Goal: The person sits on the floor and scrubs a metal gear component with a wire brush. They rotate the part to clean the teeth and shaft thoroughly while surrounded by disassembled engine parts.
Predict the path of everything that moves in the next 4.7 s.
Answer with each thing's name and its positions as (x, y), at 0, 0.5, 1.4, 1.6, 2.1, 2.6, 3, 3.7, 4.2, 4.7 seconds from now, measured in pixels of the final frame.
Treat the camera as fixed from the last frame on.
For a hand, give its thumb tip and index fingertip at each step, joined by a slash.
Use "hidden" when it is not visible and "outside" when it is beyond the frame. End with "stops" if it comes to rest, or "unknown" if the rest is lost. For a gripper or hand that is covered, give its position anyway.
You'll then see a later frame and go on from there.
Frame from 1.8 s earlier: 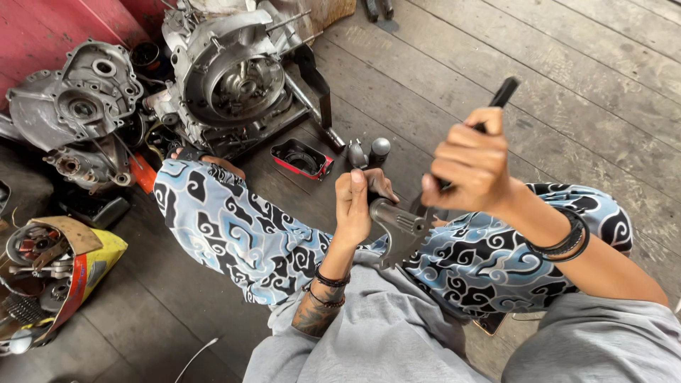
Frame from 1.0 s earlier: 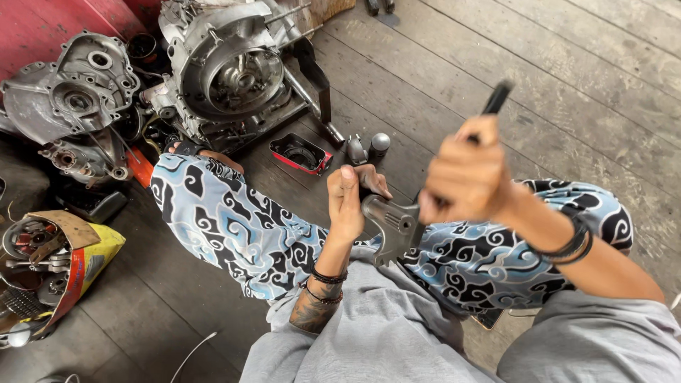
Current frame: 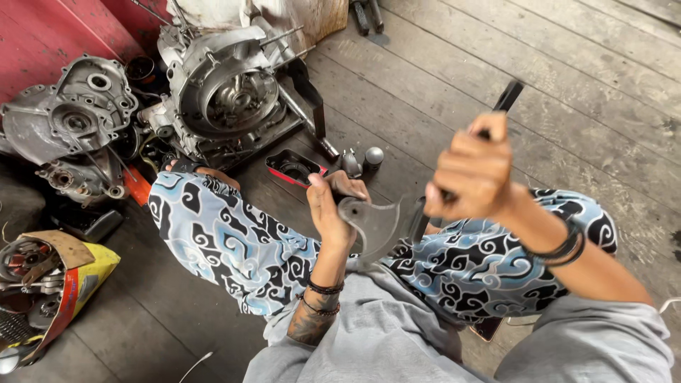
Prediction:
metal sector gear with shaft: (368, 223) (365, 179) (370, 181) (373, 190) (373, 185) (379, 196) (373, 192) (377, 203) (379, 201) (385, 199)
black wire brush: (466, 160) (443, 145) (446, 152) (455, 143) (441, 163) (447, 176) (467, 152) (461, 166) (453, 171) (443, 167)
left hand: (311, 176)/(355, 203) (363, 170)/(378, 182) (374, 181)/(393, 168) (386, 172)/(396, 172) (387, 173)/(405, 162) (390, 170)/(390, 187) (382, 170)/(391, 174) (383, 180)/(393, 174) (389, 179)/(402, 178) (389, 168)/(395, 147)
right hand: (428, 184)/(456, 189) (418, 157)/(443, 150) (403, 178)/(436, 159) (409, 172)/(445, 152) (395, 193)/(429, 173) (391, 224)/(427, 201) (412, 179)/(450, 161) (411, 211)/(444, 182) (406, 211)/(436, 185) (389, 216)/(424, 190)

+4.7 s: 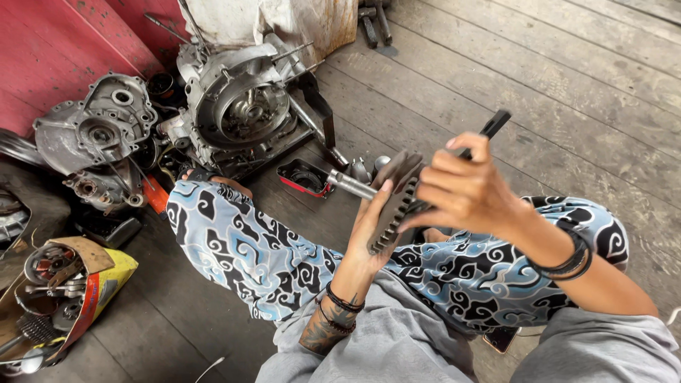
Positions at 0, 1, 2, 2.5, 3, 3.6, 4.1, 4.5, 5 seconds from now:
metal sector gear with shaft: (392, 207) (389, 209) (388, 207) (380, 205) (363, 221) (381, 199) (386, 198) (409, 207) (408, 205)
black wire brush: (447, 176) (448, 161) (449, 165) (461, 146) (431, 162) (428, 222) (467, 172) (484, 161) (464, 168)
left hand: (395, 178)/(400, 157) (394, 173)/(408, 160) (379, 174)/(404, 166) (369, 167)/(413, 166) (350, 194)/(375, 135) (371, 180)/(401, 176) (374, 189)/(408, 163) (403, 203)/(424, 169) (401, 197)/(417, 162)
right hand: (394, 224)/(429, 198) (408, 204)/(438, 165) (397, 215)/(431, 180) (410, 177)/(453, 151) (430, 219)/(430, 161) (397, 207)/(400, 170) (488, 217)/(459, 173) (438, 179)/(469, 183) (423, 184)/(453, 195)

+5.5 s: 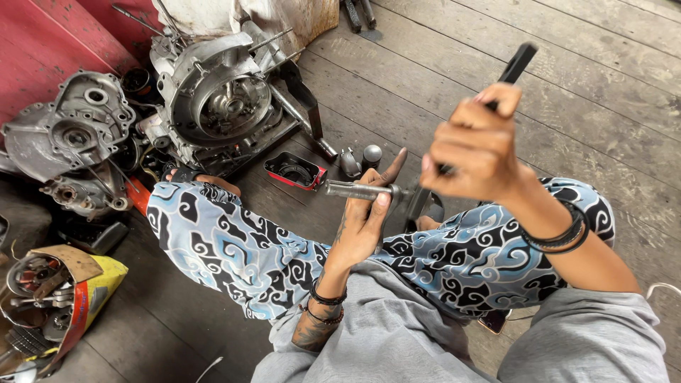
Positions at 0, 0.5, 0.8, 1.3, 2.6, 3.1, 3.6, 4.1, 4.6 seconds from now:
black wire brush: (468, 135) (456, 157) (461, 154) (459, 152) (464, 159) (475, 150) (481, 130) (433, 168) (450, 134)
left hand: (385, 192)/(398, 157) (388, 196)/(402, 159) (389, 196)/(402, 159) (402, 206)/(414, 176) (389, 195)/(415, 178) (388, 195)/(420, 169) (379, 189)/(410, 164) (395, 191)/(401, 181) (377, 189)/(408, 167)
right hand: (424, 149)/(451, 162) (415, 171)/(440, 183) (416, 169)/(441, 184) (417, 172)/(444, 186) (422, 181)/(449, 191) (426, 167)/(454, 179) (436, 140)/(461, 157) (399, 186)/(427, 193) (417, 141)/(442, 154)

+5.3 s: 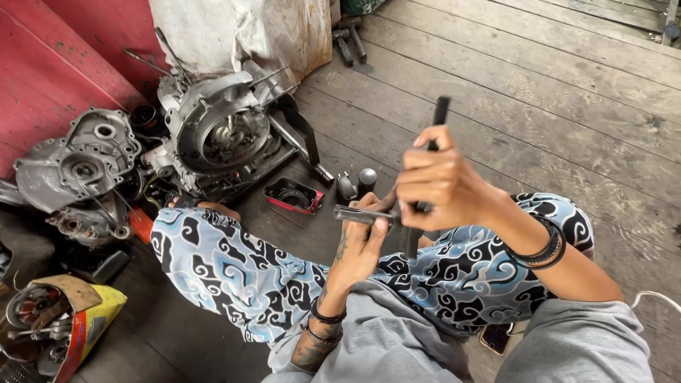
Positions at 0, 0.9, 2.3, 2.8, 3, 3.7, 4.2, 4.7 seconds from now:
metal sector gear with shaft: (390, 220) (382, 223) (369, 223) (367, 216) (360, 212) (359, 221) (361, 212) (359, 215)
black wire brush: (428, 176) (446, 171) (430, 180) (455, 184) (451, 194) (413, 181) (413, 181) (411, 186)
left hand: (382, 216)/(399, 192) (361, 218)/(392, 184) (338, 220)/(357, 163) (345, 208)/(366, 200) (336, 206)/(355, 201) (320, 192)/(356, 193) (342, 191)/(362, 197) (339, 192)/(360, 196)
right hand: (397, 197)/(417, 202) (418, 172)/(443, 181) (413, 158)/(435, 179) (415, 196)/(446, 205) (404, 210)/(434, 218) (396, 166)/(419, 191) (380, 198)/(395, 188) (379, 203)/(392, 194)

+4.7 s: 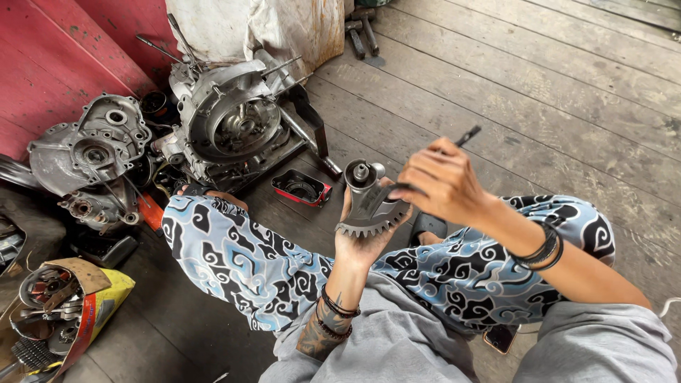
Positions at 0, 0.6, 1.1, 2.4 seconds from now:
black wire brush: (424, 177) (433, 160) (436, 164) (449, 159)
left hand: (349, 181)/(370, 186) (352, 177)/(373, 182) (353, 180)/(374, 188) (369, 184)/(405, 187)
right hand: (390, 192)/(403, 184) (402, 175)/(418, 167) (402, 182)/(418, 173) (410, 182)/(432, 170)

